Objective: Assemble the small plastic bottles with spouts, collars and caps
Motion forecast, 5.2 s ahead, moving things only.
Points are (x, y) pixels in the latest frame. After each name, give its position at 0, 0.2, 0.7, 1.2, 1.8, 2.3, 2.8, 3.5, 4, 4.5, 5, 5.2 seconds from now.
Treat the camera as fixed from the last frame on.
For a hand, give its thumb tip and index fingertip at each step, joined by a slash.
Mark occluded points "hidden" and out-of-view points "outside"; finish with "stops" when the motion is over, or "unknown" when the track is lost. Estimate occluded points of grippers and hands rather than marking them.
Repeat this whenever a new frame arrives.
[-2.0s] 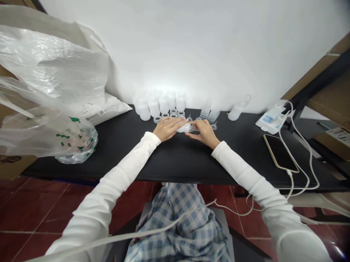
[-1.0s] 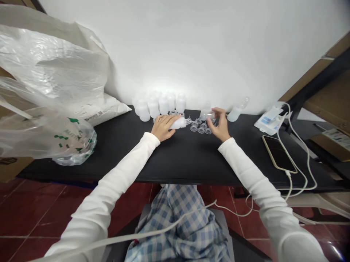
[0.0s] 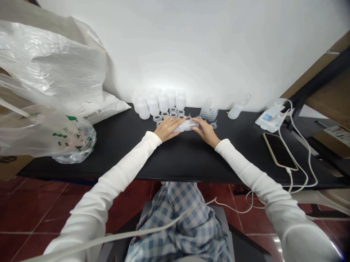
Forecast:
frosted plastic bottle with collar and spout: (181, 127) (186, 128) (189, 130) (188, 129) (186, 125) (232, 115) (236, 115) stops
clear plastic cap: (194, 124) (197, 124) (200, 126) (198, 123) (196, 116) (246, 102) (246, 103) (244, 106) stops
white plastic collar ring: hidden (161, 125) (161, 125) (161, 125) (161, 125) hidden hidden hidden (181, 123) (181, 120) (189, 125) (190, 125)
clear plastic spout: (214, 126) (214, 126) (214, 126) (214, 126) (214, 126) (214, 126) (214, 126) (213, 124) (215, 121) (217, 111) (193, 122) (193, 123)
left hand: (181, 131)/(186, 119) (184, 131)/(191, 120) (189, 134)/(191, 119) (188, 132)/(191, 119) (189, 130)/(186, 112) (177, 123)/(176, 112) (168, 127)/(166, 118) (170, 127)/(168, 121) (179, 118)/(179, 120) (177, 114)/(181, 119) (187, 119)/(186, 121) (188, 120)/(186, 122)
right hand: (191, 127)/(189, 121) (197, 117)/(195, 123) (195, 123)/(194, 124) (196, 120)/(194, 121) (191, 120)/(193, 119) (232, 106)/(250, 93) (238, 109)/(251, 98) (211, 121)/(212, 124) (212, 124)/(213, 120) (215, 111)/(213, 110) (190, 123)/(192, 120) (189, 123)/(195, 118)

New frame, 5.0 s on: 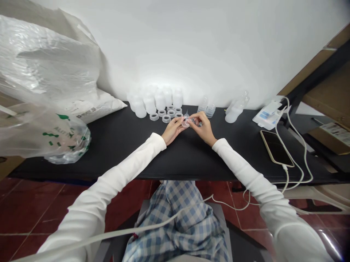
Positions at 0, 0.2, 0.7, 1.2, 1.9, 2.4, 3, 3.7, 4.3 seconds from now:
left hand: (184, 117)/(183, 120) (185, 119)/(183, 120) (187, 124)/(181, 121) (189, 126)/(182, 122) (188, 122)/(182, 122) (188, 123)/(182, 124) (188, 125)/(183, 126) stops

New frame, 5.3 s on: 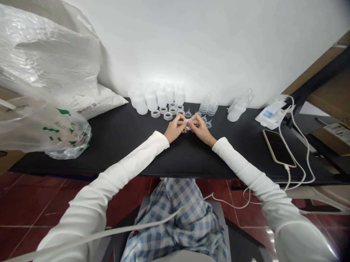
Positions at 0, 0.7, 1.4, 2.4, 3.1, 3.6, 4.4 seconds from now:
frosted plastic bottle: (141, 104) (141, 104) (141, 104) (141, 104) (140, 102) (176, 117) (174, 119)
white plastic collar ring: (188, 123) (188, 122) (189, 123) (189, 120) (187, 121) (191, 114) (189, 117)
clear plastic spout: (188, 124) (188, 123) (190, 123) (192, 119) (191, 120) (196, 115) (194, 117)
left hand: (190, 122)/(185, 122) (189, 124)/(184, 122) (190, 126)/(185, 120) (182, 120)/(179, 111) (147, 108)/(134, 102) (171, 120)/(176, 111) (175, 124)/(179, 112)
right hand: (187, 121)/(191, 123) (187, 122)/(190, 122) (187, 125)/(190, 121) (192, 118)/(191, 117) (189, 121)/(190, 118) (194, 117)/(194, 112) (194, 119)/(193, 117)

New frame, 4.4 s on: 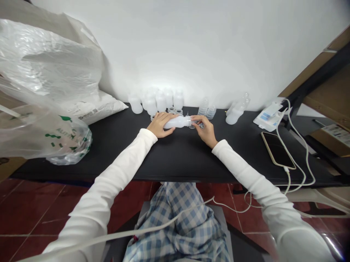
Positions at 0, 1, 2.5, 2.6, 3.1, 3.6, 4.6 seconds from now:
frosted plastic bottle: (173, 123) (175, 127) (175, 126) (175, 125) (177, 126) (180, 124) (175, 121)
left hand: (174, 128)/(178, 116) (176, 131)/(180, 120) (177, 131)/(179, 119) (178, 131)/(179, 119) (181, 131)/(181, 118) (179, 126)/(184, 118) (179, 125)/(177, 113)
right hand: (193, 122)/(191, 121) (193, 122)/(194, 130) (187, 131)/(187, 119) (187, 130)/(187, 120) (193, 126)/(194, 119) (191, 129)/(192, 120) (214, 111)/(214, 104)

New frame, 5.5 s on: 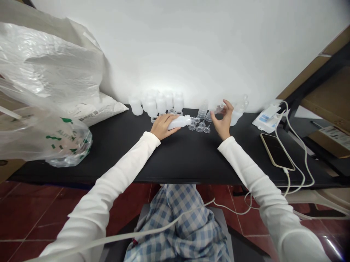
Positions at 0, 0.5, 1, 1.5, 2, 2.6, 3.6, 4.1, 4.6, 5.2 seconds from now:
frosted plastic bottle: (176, 122) (176, 123) (176, 125) (176, 126) (177, 128) (184, 131) (181, 126) (223, 120) (223, 120) (224, 118)
clear plastic cap: (220, 110) (199, 121) (197, 123) (195, 126) (194, 127) (198, 130) (196, 124) (235, 106) stops
white plastic collar ring: (188, 120) (188, 121) (189, 124) (188, 125) (189, 127) (194, 131) (192, 125) (231, 111) hidden hidden
left hand: (179, 127)/(177, 116) (179, 128)/(178, 117) (179, 131)/(180, 119) (179, 132)/(180, 120) (180, 134)/(181, 121) (183, 135)/(187, 125) (183, 133)/(182, 120) (180, 129)/(182, 127) (176, 126)/(178, 122) (178, 131)/(181, 120)
right hand: (211, 112)/(221, 99) (195, 125)/(196, 116) (194, 127)/(193, 118) (191, 131)/(191, 122) (190, 133)/(191, 123) (199, 118)/(200, 130) (188, 130)/(193, 119) (223, 109)/(234, 96) (221, 110)/(230, 99) (221, 111)/(220, 109)

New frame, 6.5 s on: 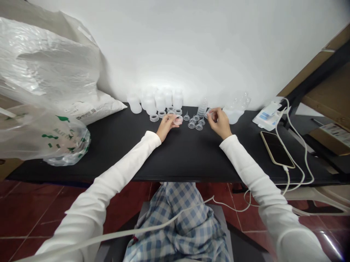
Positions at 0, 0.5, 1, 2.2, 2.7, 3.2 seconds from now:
white plastic collar ring: (178, 120) (184, 124) stops
clear plastic spout: (208, 115) (187, 122) (187, 122) (186, 124) stops
left hand: (177, 115)/(176, 118) (182, 117)/(181, 118) (187, 123)/(181, 121) (187, 126)/(181, 123) stops
right hand: (207, 116)/(207, 115) (186, 124)/(187, 121) (186, 122)/(189, 119) (183, 126)/(188, 123) (184, 124)/(187, 122) (186, 124)/(190, 124)

